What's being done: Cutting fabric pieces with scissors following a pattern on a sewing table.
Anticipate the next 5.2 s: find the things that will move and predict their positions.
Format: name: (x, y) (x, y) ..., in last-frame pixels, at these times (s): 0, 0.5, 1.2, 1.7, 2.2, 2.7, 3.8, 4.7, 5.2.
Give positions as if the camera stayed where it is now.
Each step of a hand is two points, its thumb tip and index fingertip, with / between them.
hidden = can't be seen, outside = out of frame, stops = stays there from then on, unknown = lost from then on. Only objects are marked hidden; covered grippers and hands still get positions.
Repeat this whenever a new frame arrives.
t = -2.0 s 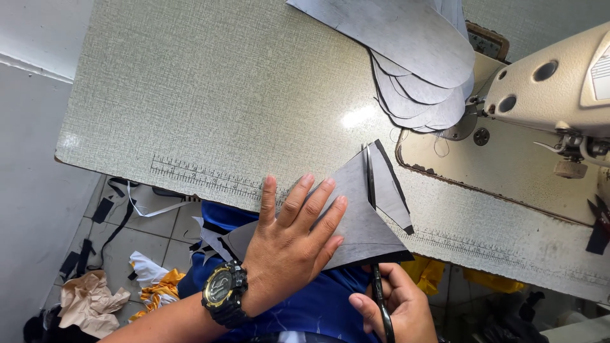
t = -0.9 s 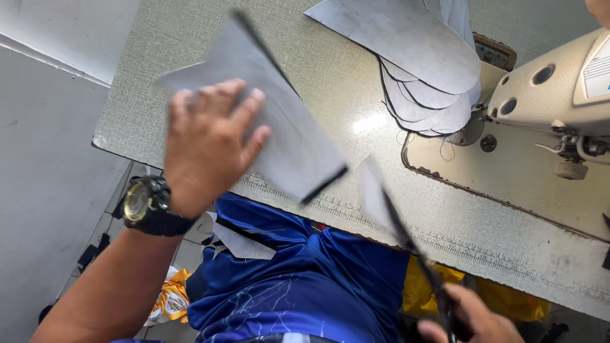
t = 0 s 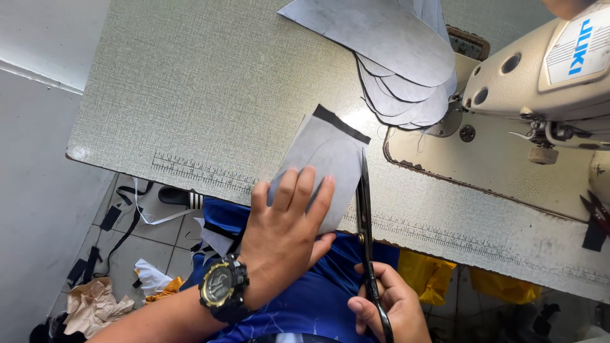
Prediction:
black tailor's scissors: (368, 246) (364, 239) (373, 247) (375, 247) (378, 253) (380, 255) (376, 248) stops
grey fabric piece with traced pattern: (310, 186) (313, 199) (288, 193) (280, 194) (271, 187) stops
left hand: (332, 239)/(331, 179) (335, 251)/(331, 193) (335, 244)/(323, 192) (333, 247)/(322, 203) (337, 237)/(320, 200) (335, 232)/(319, 196) (334, 230)/(318, 199) (331, 233)/(320, 197) (330, 233)/(321, 197)
right hand: (351, 300)/(356, 269) (341, 289)/(346, 262) (352, 307)/(361, 276) (358, 308)/(366, 276) (362, 317)/(372, 284) (368, 318)/(373, 283) (363, 310)/(370, 274) stops

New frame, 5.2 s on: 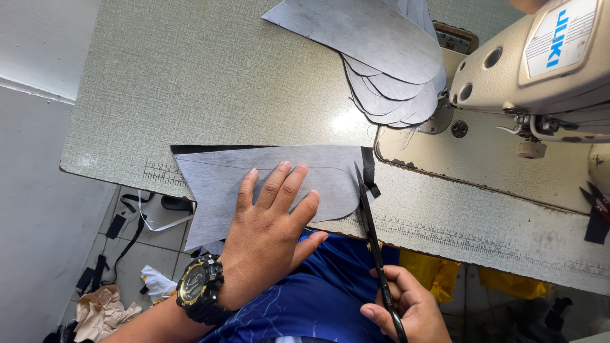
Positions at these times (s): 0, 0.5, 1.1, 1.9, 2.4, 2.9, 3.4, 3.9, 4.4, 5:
black tailor's scissors: (374, 248) (374, 247) (373, 243) (375, 262) (382, 262) (380, 262) (379, 261) (375, 257) (373, 248) (372, 243)
grey fabric piece with traced pattern: (265, 188) (266, 186) (265, 187) (269, 165) (277, 160) (293, 156) (304, 175) (311, 198) (325, 218) (333, 232)
left hand: (324, 236)/(313, 200) (324, 235)/(315, 198) (324, 235)/(315, 198) (314, 200)/(296, 162) (316, 208)/(308, 168) (317, 216)/(297, 147) (325, 233)/(307, 166) (295, 241)/(317, 185) (309, 246)/(324, 210) (323, 259)/(335, 225)
right hand: (364, 309)/(372, 274) (365, 309)/(370, 275) (362, 305)/(370, 269) (367, 332)/(373, 298) (375, 332)/(382, 294) unknown

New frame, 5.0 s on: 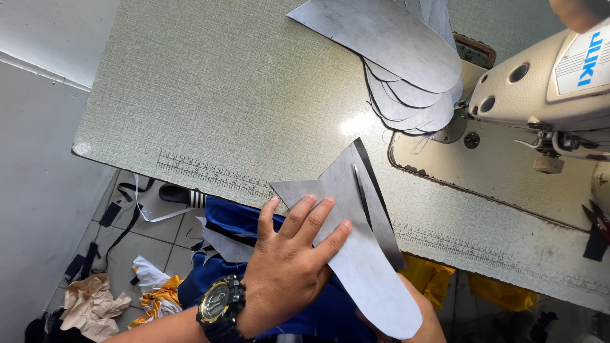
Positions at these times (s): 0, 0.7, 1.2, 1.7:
black tailor's scissors: (376, 248) (374, 245) (402, 261) hidden
grey fabric piece with traced pattern: (345, 233) (348, 246) (246, 139) (128, 103)
long grey and black fabric offcut: hidden (381, 216) (369, 221) hidden
left hand: (333, 260)/(347, 227) (329, 274)/(347, 240) (271, 164)/(253, 121) (131, 99)/(53, 71)
right hand: (372, 299)/(369, 280) (371, 301)/(367, 276) (400, 325)/(410, 290) unknown

